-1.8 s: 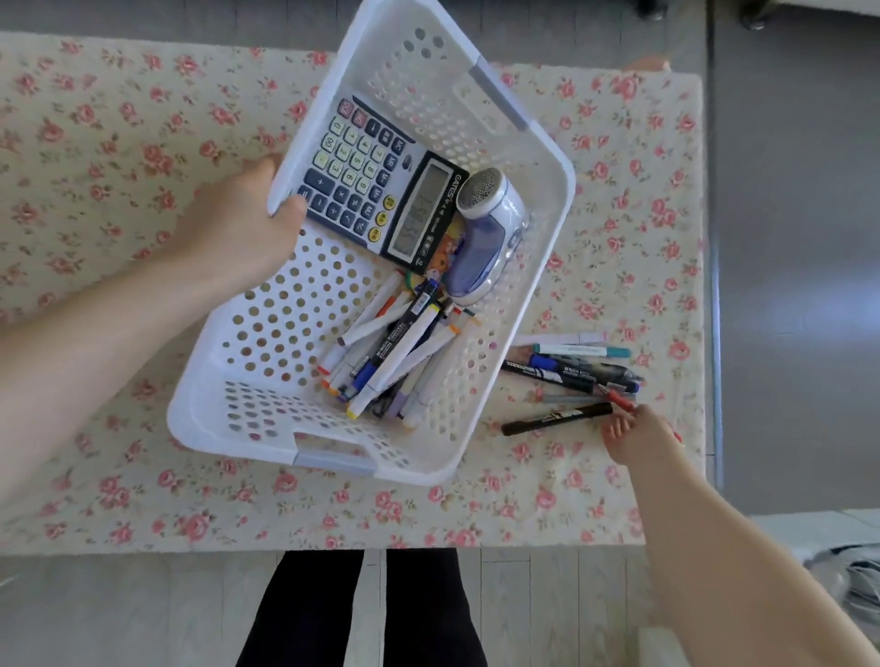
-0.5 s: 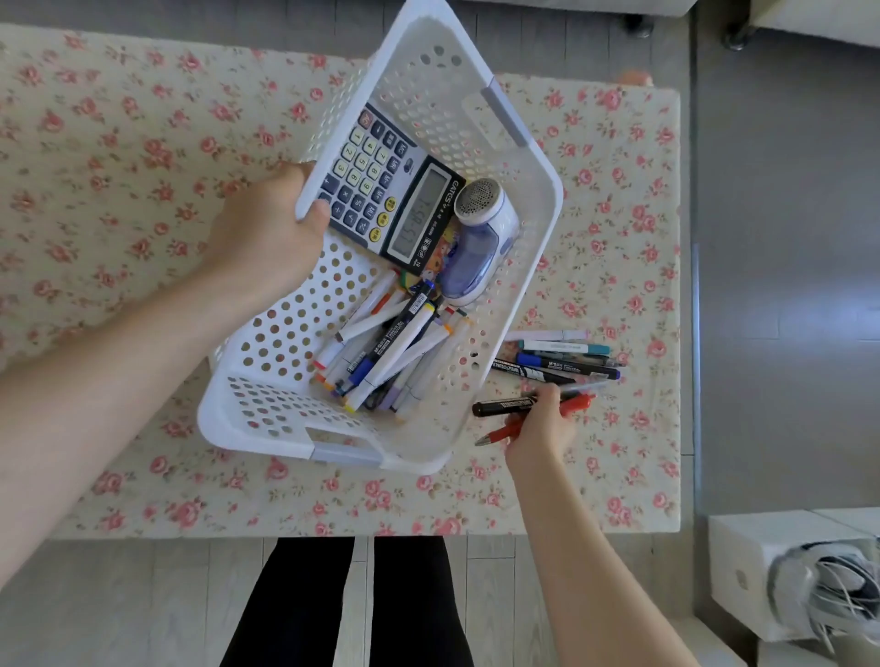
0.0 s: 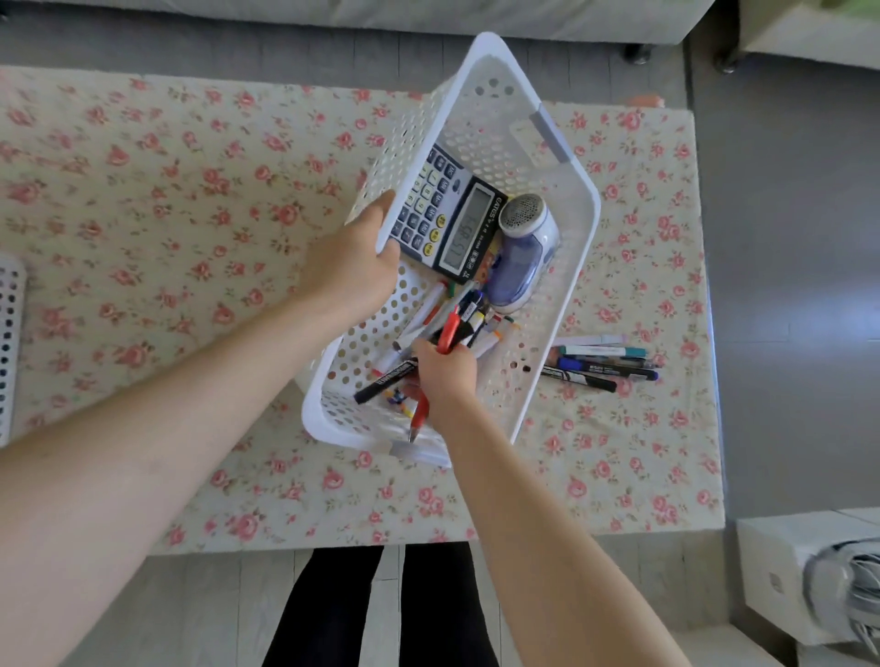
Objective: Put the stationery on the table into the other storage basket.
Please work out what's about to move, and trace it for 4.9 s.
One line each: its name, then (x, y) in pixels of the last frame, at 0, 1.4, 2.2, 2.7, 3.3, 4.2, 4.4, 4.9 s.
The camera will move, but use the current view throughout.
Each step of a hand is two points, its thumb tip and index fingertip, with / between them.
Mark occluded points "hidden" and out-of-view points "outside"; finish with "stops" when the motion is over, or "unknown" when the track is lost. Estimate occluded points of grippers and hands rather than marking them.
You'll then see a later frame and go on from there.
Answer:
white perforated storage basket: (451, 268) (451, 213) (437, 223) (442, 221) (436, 224) (420, 214) (420, 213) (397, 205)
bunch of red pen, gray pen and black marker: (426, 364) (412, 302) stops
bunch of black and blue-capped markers: (591, 373) (585, 363) (466, 320) (467, 302) (467, 302) (467, 302) (467, 302) (381, 261)
bunch of white and teal-capped pens: (600, 349) (600, 349) (600, 349) (600, 349) (590, 353) (432, 314) (425, 312) (360, 297)
left hand: (390, 229)/(395, 191) (388, 161)/(419, 120) (368, 165)/(400, 115) (368, 165)/(397, 118) (363, 169)/(392, 126) (339, 168)/(362, 123) (343, 168)/(365, 121) (313, 169)/(338, 128)
right hand: (415, 347)/(417, 353) (583, 350)/(588, 359) (478, 327)/(469, 333) (590, 328)/(575, 354) (574, 342)/(582, 347) (432, 295)/(467, 311) (422, 296)/(469, 306) (347, 286)/(398, 315)

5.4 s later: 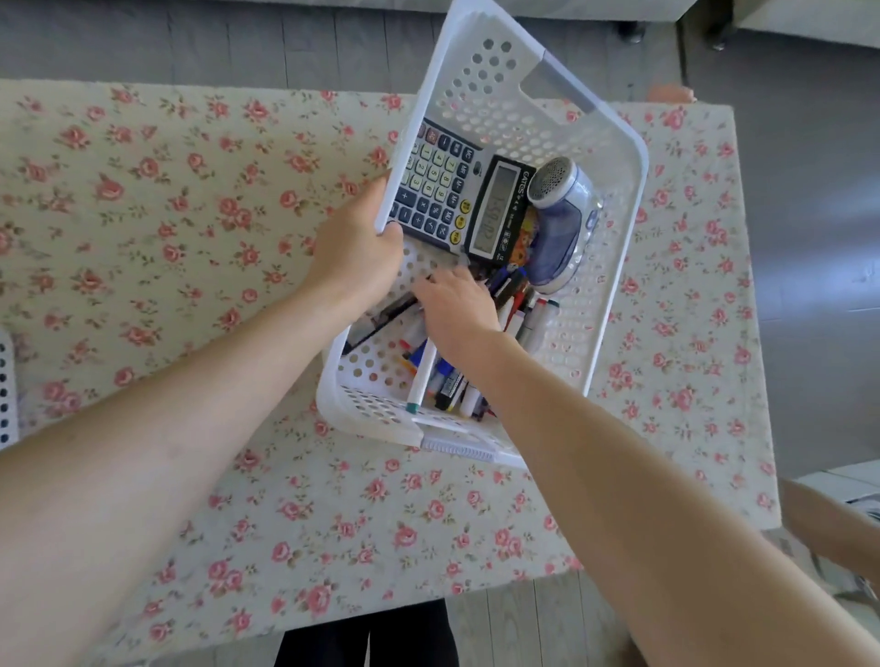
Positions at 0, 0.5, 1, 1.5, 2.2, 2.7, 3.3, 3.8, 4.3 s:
white perforated storage basket: (484, 248) (484, 254) (479, 255) (481, 255) (483, 259) (487, 261) (487, 263) (484, 265) (474, 269)
bunch of black and blue-capped markers: (457, 369) (450, 372) (446, 359) (446, 359) (453, 379) (467, 373) (498, 378) (498, 370) (498, 370)
bunch of white and teal-capped pens: (425, 369) (433, 376) (431, 372) (459, 350) (424, 340) stops
left hand: (392, 216)/(404, 164) (387, 224)/(391, 176) (386, 221)/(408, 192) (392, 222)/(415, 184) (393, 229)/(414, 193) (398, 228)/(420, 189) (400, 230)/(423, 191) (396, 241)/(418, 189) (383, 238)/(392, 187)
right hand: (437, 307)/(422, 296) (441, 307)/(432, 284) (431, 314)/(458, 306) (458, 317)/(480, 332) (470, 321)/(471, 307) (511, 335)/(511, 338) (519, 347)/(517, 341) (623, 320)/(638, 299) (590, 314)/(580, 323)

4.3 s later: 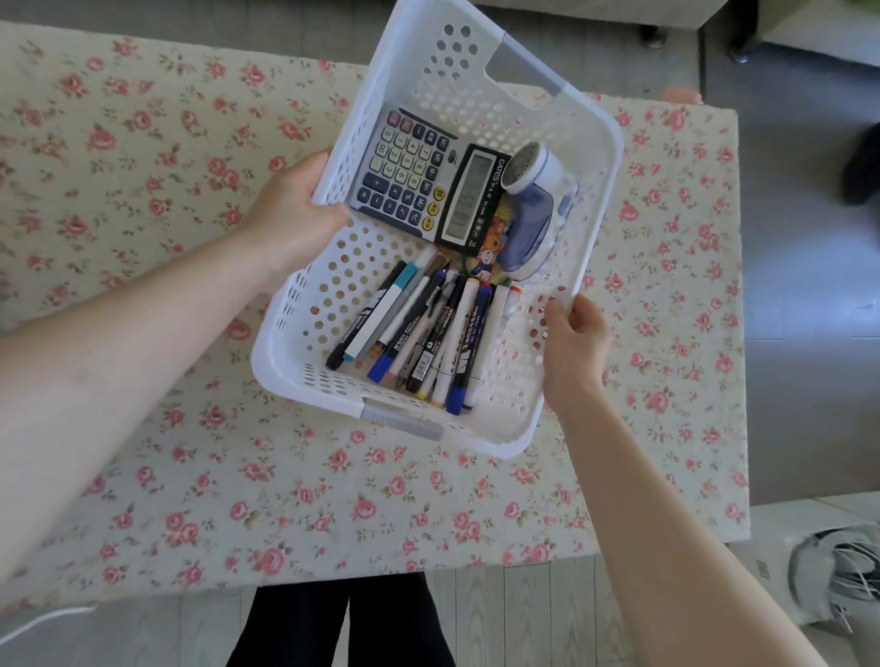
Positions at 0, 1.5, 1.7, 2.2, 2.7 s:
white perforated storage basket: (440, 241) hidden hidden hidden outside

